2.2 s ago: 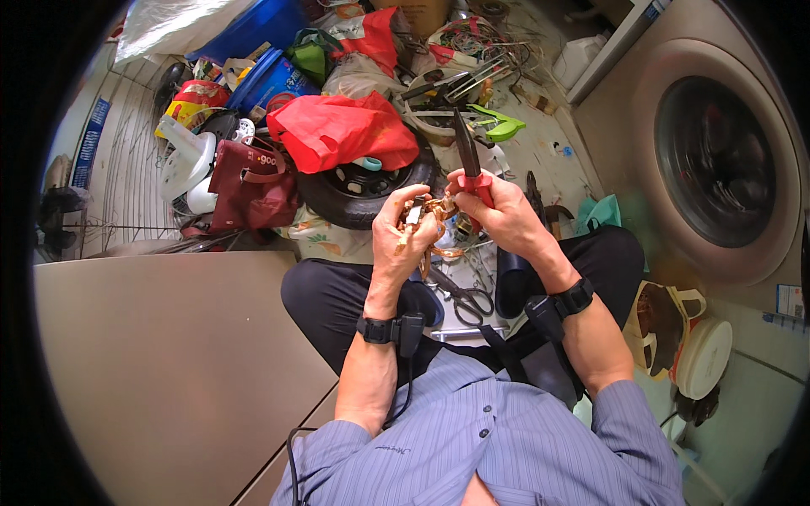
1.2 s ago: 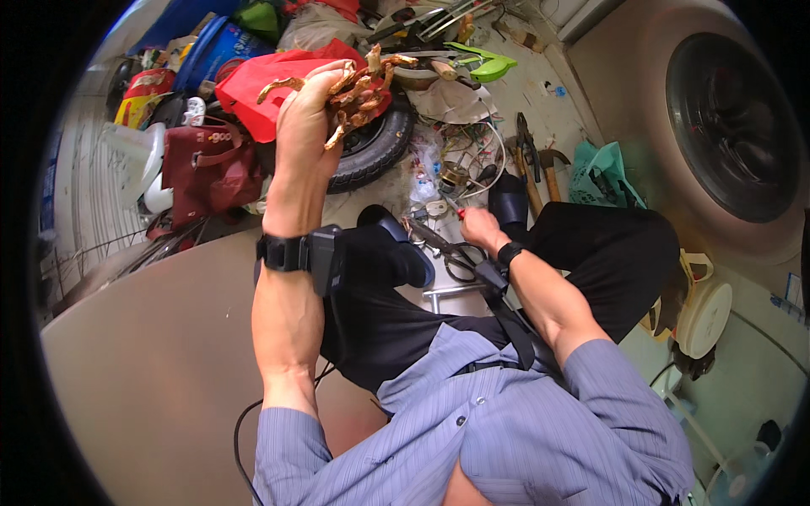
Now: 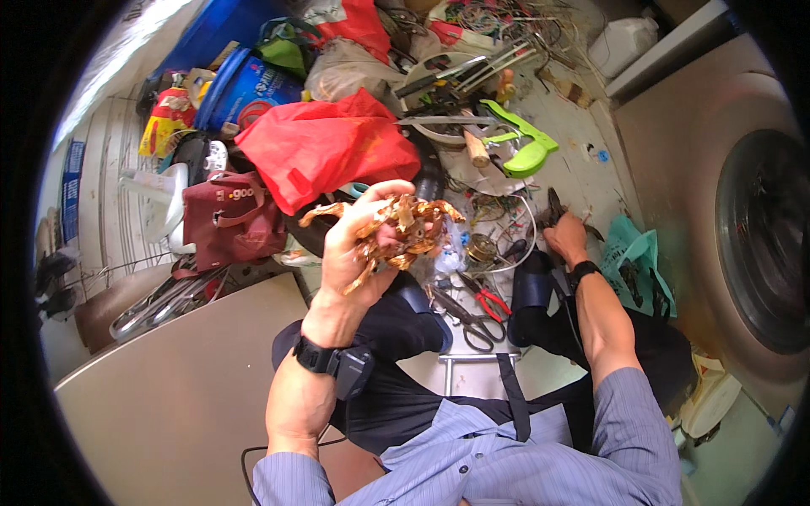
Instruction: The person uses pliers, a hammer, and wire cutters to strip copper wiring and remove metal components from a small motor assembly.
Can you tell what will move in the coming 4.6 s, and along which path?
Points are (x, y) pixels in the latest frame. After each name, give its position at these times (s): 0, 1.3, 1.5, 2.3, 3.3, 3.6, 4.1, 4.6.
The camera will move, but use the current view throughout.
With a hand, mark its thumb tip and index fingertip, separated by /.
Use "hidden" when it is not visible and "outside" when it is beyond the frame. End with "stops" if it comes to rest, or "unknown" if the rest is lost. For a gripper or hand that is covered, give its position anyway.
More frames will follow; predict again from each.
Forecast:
copper-wound motor assembly: (405, 229) (373, 248) (379, 241) (403, 278) (416, 281) (409, 270) (408, 265) (435, 295)
blue and yellow handled pliers: (556, 215) (501, 298) (505, 306) (496, 308) (491, 338) (482, 341) (477, 353) (515, 367)
left hand: (365, 202)/(409, 186) (375, 254)/(378, 194) (378, 245)/(379, 187) (447, 306)/(412, 224) (455, 310)/(418, 216) (438, 291)/(399, 198) (415, 281)/(423, 239) (444, 303)/(449, 265)
right hand: (551, 228)/(565, 222) (504, 291)/(490, 259) (510, 304)/(490, 265) (537, 296)/(523, 258) (513, 328)/(505, 298) (495, 335)/(494, 295) (505, 333)/(508, 312) (540, 340)/(539, 320)

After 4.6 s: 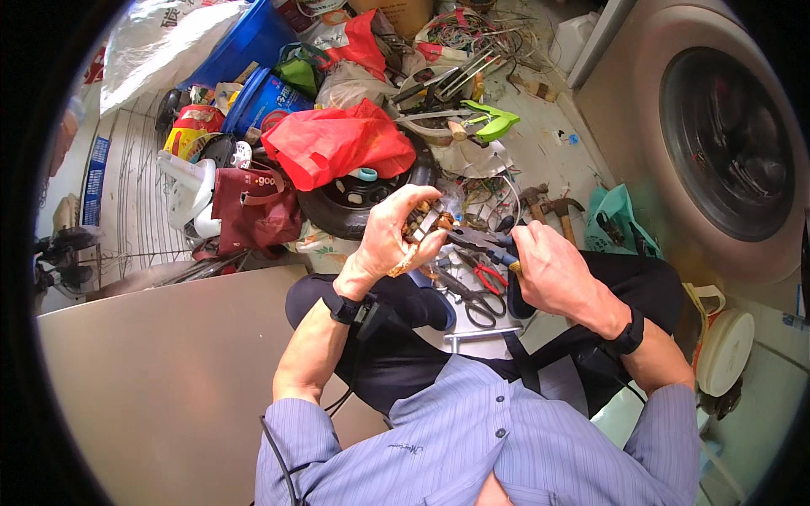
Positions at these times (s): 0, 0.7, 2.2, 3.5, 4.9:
copper-wound motor assembly: (428, 223) (423, 229) (419, 230) (433, 203) (445, 216)
blue and yellow handled pliers: (492, 247) (489, 262) (497, 246) (485, 231) (475, 244)
left hand: (435, 230)/(436, 196) (403, 209)/(437, 194) (415, 238)/(433, 200) (437, 207)/(432, 167) (433, 222)/(435, 186)
right hand: (524, 267)/(519, 245) (512, 295)/(495, 298) (521, 278)/(505, 271) (509, 249)/(504, 221) (499, 272)/(510, 264)

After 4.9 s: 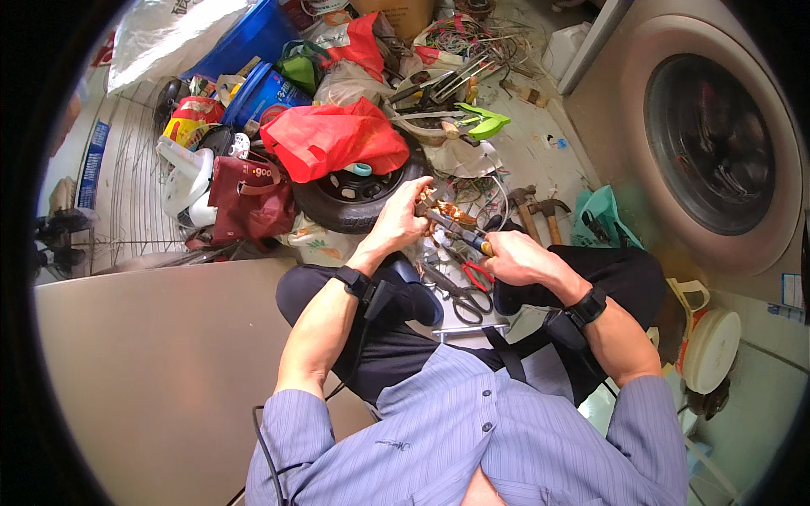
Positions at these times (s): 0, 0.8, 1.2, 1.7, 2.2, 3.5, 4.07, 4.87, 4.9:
copper-wound motor assembly: (438, 209) (448, 207) (433, 204) (439, 208) (434, 204) (400, 189) (399, 166) (418, 147) (422, 147)
blue and yellow handled pliers: (466, 235) (474, 241) (466, 239) (463, 232) (455, 227) (410, 222) (405, 205) (402, 184) (406, 182)
left hand: (426, 214)/(430, 179) (443, 209)/(449, 190) (429, 194)/(435, 176) (430, 185)/(440, 199) (421, 176)/(434, 195) (437, 227)/(439, 230) (432, 214)/(427, 216) (403, 210)/(400, 195) (407, 208)/(405, 192)
right hand: (489, 262)/(499, 255) (478, 275)/(490, 281) (467, 265)/(475, 274) (468, 259)/(476, 263) (457, 258)/(466, 266) (409, 261)/(410, 259) (407, 263)/(419, 245) (559, 156)/(566, 149) (562, 155)/(567, 150)

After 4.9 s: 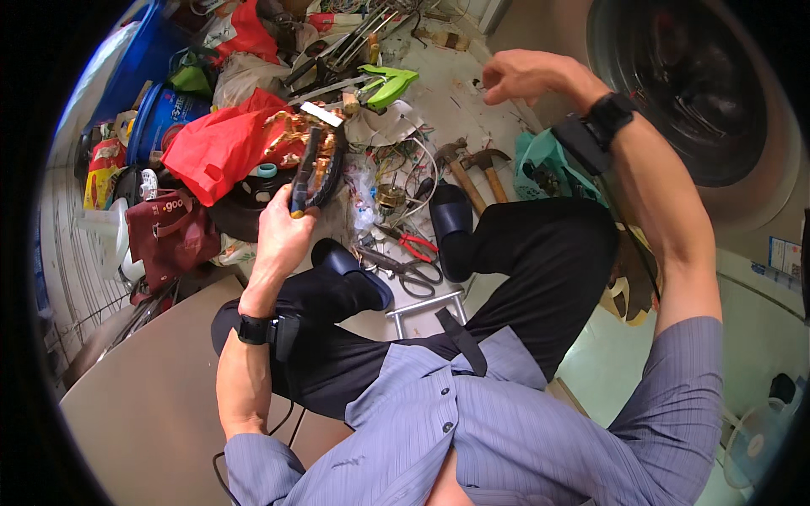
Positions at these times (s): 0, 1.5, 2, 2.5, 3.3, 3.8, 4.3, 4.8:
copper-wound motor assembly: (311, 135) (347, 103) (341, 113) (338, 108) (314, 126) (321, 141) (310, 142) (329, 149)
blue and yellow handled pliers: (302, 181) (330, 150) (320, 166) (318, 163) (299, 185) (306, 199) (294, 202) (307, 216)
wooden-handled claw hammer: (494, 180) (463, 34) (410, 154) (461, 150) (413, 158) (415, 164) stops
left hand: (310, 211)/(305, 191) (333, 184)/(328, 180) (325, 197)/(319, 190) (327, 200)/(326, 195) (319, 219)/(315, 214) (326, 239)/(323, 226) (318, 227)/(314, 214) (327, 242)/(324, 228)
right hand: (483, 103)/(489, 96) (415, 71)/(434, 42) (391, 172)/(399, 160) (388, 173)/(397, 156) (406, 175)/(415, 167) (395, 164)/(403, 155) (402, 175)/(406, 161) (404, 166)/(414, 154)

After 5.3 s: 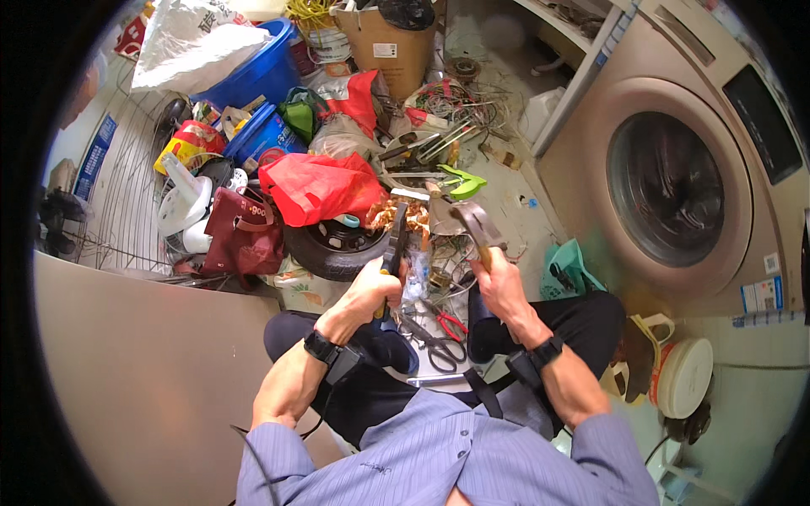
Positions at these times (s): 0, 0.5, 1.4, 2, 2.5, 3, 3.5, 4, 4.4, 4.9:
copper-wound motor assembly: (400, 214) (413, 284) stops
blue and yellow handled pliers: (394, 249) (400, 245) (419, 324) (440, 323) (446, 317) (455, 313) (443, 309) (437, 299) (441, 295) (453, 296)
wooden-handled claw hammer: (483, 248) (487, 246) (497, 241) (509, 249) (520, 266) (510, 273) stops
small copper wire piece: hidden (410, 201) (440, 272) (450, 296) (453, 289) (467, 286) (462, 286) (492, 254) (486, 213) (486, 213)
left hand: (401, 284)/(401, 272) (405, 285)/(405, 273) (448, 338)/(445, 342) (439, 334)/(438, 333) (443, 327)/(449, 323) (446, 333)/(459, 319) (440, 316)/(444, 312) (429, 311)/(437, 310) (439, 307)/(444, 297) (459, 304)/(459, 307)
right hand: (473, 246)/(481, 241) (477, 250)/(485, 244) (486, 254)/(491, 259) (497, 258)/(501, 263) (513, 271)/(518, 271) (464, 300)/(464, 294) (466, 294)/(466, 292) (491, 262)/(495, 260) (442, 307)/(448, 300) (444, 322)/(443, 317)

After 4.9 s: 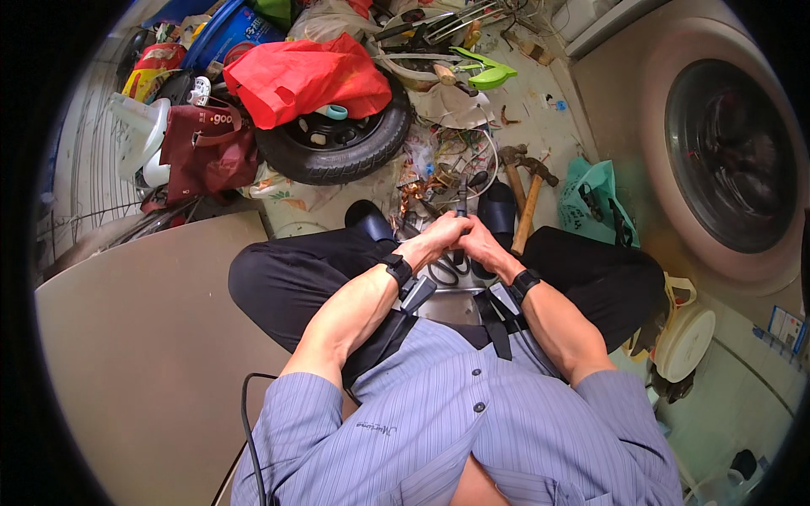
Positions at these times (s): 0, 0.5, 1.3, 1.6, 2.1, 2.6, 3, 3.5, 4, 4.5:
copper-wound motor assembly: (413, 195) (417, 188) (431, 161) (413, 112) (383, 85) (395, 98) (401, 109) (413, 108) (414, 115) (411, 109)
blue and yellow handled pliers: (461, 211) (454, 206) (489, 162) (509, 133) (481, 130) (483, 139) (481, 146) (474, 155) (462, 148) (467, 141)
left hand: (467, 221)/(466, 225) (410, 193)/(408, 174) (423, 156)/(431, 150) (396, 94)/(429, 89) (367, 62)/(407, 51) (381, 79)/(405, 67) (400, 89)/(410, 82) (427, 134)/(422, 101) (414, 100)/(412, 106) (412, 87)/(409, 95)
right hand: (448, 242)/(447, 235) (445, 224)/(452, 221) (496, 197)/(479, 167) (525, 181)/(503, 137) (496, 184)/(478, 144) (499, 179)/(486, 129) (499, 185)/(486, 136) (482, 194)/(473, 155) (468, 192)/(469, 175) (496, 176)/(488, 131)

